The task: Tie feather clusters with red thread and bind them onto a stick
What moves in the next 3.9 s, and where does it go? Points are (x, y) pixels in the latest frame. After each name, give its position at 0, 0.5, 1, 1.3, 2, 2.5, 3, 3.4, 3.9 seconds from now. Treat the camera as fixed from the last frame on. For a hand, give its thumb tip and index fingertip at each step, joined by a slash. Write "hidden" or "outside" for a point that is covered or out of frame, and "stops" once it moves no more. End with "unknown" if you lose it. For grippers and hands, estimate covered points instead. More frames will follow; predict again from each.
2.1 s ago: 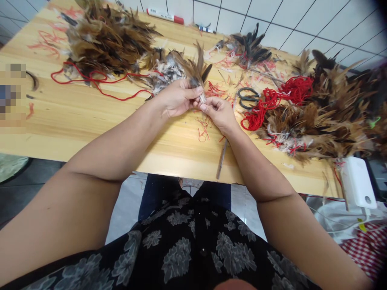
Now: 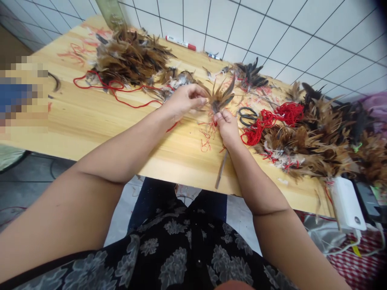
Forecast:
brown feather cluster: (218, 101) (229, 96) (222, 99) (216, 102) (216, 102) (215, 102) (215, 103) (221, 100) (218, 101)
left hand: (206, 103)/(202, 97) (197, 110)/(199, 110) (202, 114)/(202, 112) (207, 115)/(205, 112) (202, 110)/(204, 113) (201, 113)/(203, 114) (204, 114)/(205, 115) (207, 102)/(208, 102) (219, 115)/(208, 114)
right hand: (210, 110)/(216, 121) (224, 101)/(219, 116) (215, 103)/(215, 117) (208, 109)/(211, 120) (208, 110)/(208, 119) (206, 109)/(206, 119) (204, 111)/(206, 120) (211, 105)/(212, 117) (208, 105)/(213, 119)

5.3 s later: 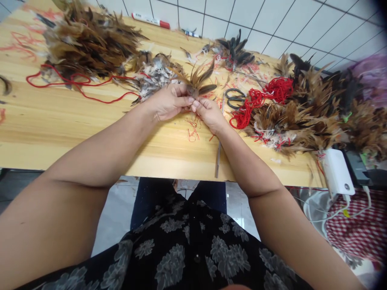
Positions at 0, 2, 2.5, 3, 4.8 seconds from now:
brown feather cluster: (196, 86) hidden hidden (226, 62) hidden
thin gray stick: (220, 142) (205, 117) (220, 127) (219, 139) (219, 139)
left hand: (203, 104)/(192, 102) (201, 122)/(203, 119) (213, 123)/(216, 118) (162, 103)/(163, 102) (182, 121)/(181, 120)

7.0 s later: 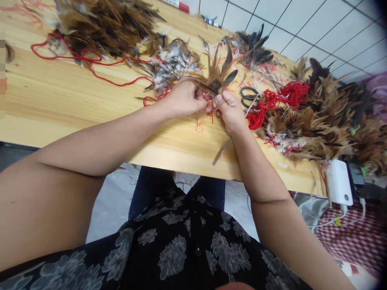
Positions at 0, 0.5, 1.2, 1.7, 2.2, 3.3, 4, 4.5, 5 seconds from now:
brown feather cluster: (216, 79) (214, 79) (228, 75) (208, 83) (221, 75) (224, 74) (223, 74) (211, 85) (222, 76)
right hand: (208, 85)/(214, 105) (208, 84)/(213, 103) (216, 78)/(222, 100) (209, 91)/(207, 107) (220, 83)/(213, 103) (217, 80)/(223, 102) (218, 82)/(221, 102) (209, 89)/(213, 106) (218, 83)/(221, 103)

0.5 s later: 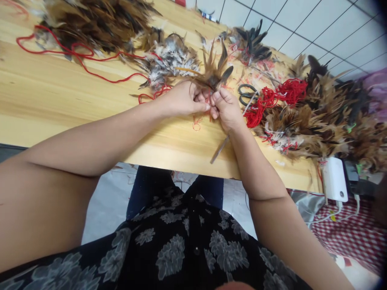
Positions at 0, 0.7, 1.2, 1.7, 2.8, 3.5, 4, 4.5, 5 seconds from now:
brown feather cluster: (212, 76) (226, 71) (206, 80) (219, 72) (222, 71) (221, 71) (209, 82) (220, 72) (227, 67)
short thin red thread: (210, 101) (212, 96) (208, 100) (210, 99) (210, 92) (209, 95) (211, 97) (212, 99) (214, 98)
left hand: (217, 111)/(210, 110) (215, 97)/(201, 94) (214, 103)/(206, 100) (207, 104)/(204, 99) (213, 92)/(200, 86) (202, 100)/(207, 97) (207, 106)/(205, 103) (209, 110)/(203, 97) (206, 109)/(209, 103)
right hand: (205, 81)/(211, 100) (214, 75)/(220, 98) (206, 88)/(205, 105) (218, 80)/(211, 100) (215, 77)/(221, 100) (216, 79)/(219, 100) (207, 86)/(211, 104) (216, 79)/(219, 100) (225, 81)/(219, 98)

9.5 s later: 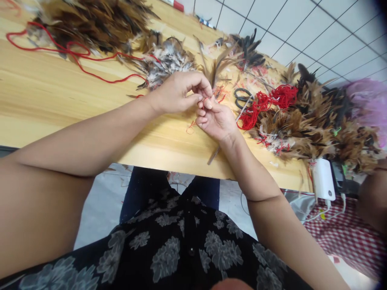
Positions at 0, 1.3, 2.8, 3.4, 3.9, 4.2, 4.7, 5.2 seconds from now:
brown feather cluster: (213, 77) (213, 78) (207, 77) (200, 83) (197, 98) (197, 102) (199, 105) (202, 100)
left hand: (208, 103)/(207, 95) (204, 95)/(207, 96) (200, 91)/(205, 95) (203, 92)/(201, 92) (205, 97)/(198, 91) (202, 101)/(200, 97) (206, 102)/(203, 99) (198, 99)/(200, 98)
right hand: (199, 100)/(208, 103) (199, 94)/(208, 107) (195, 94)/(202, 107) (199, 88)/(197, 103) (199, 89)/(204, 95) (197, 95)/(200, 100) (206, 105)/(203, 108) (207, 101)/(209, 107)

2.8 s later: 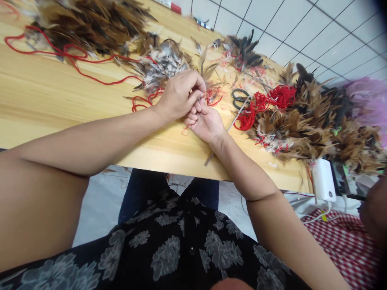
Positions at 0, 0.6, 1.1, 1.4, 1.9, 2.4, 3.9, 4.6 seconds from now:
brown feather cluster: (203, 77) (197, 83) (194, 98) (194, 103) (197, 105) (199, 101) (201, 94) (205, 94)
short thin red thread: hidden hidden (200, 100) (199, 103) (203, 103) (208, 102) (202, 105) (202, 103)
left hand: (197, 92)/(202, 95) (200, 93)/(198, 93) (202, 98)/(195, 92) (200, 102)/(197, 98) (203, 102)/(200, 100) (195, 100)/(197, 99) (197, 109)/(198, 105) (194, 103)/(200, 101)
right hand: (192, 95)/(199, 108) (196, 89)/(194, 103) (196, 90)/(202, 95) (195, 96)/(198, 100) (204, 106)/(201, 108) (205, 102)/(207, 108) (202, 102)/(202, 109) (201, 103)/(199, 101)

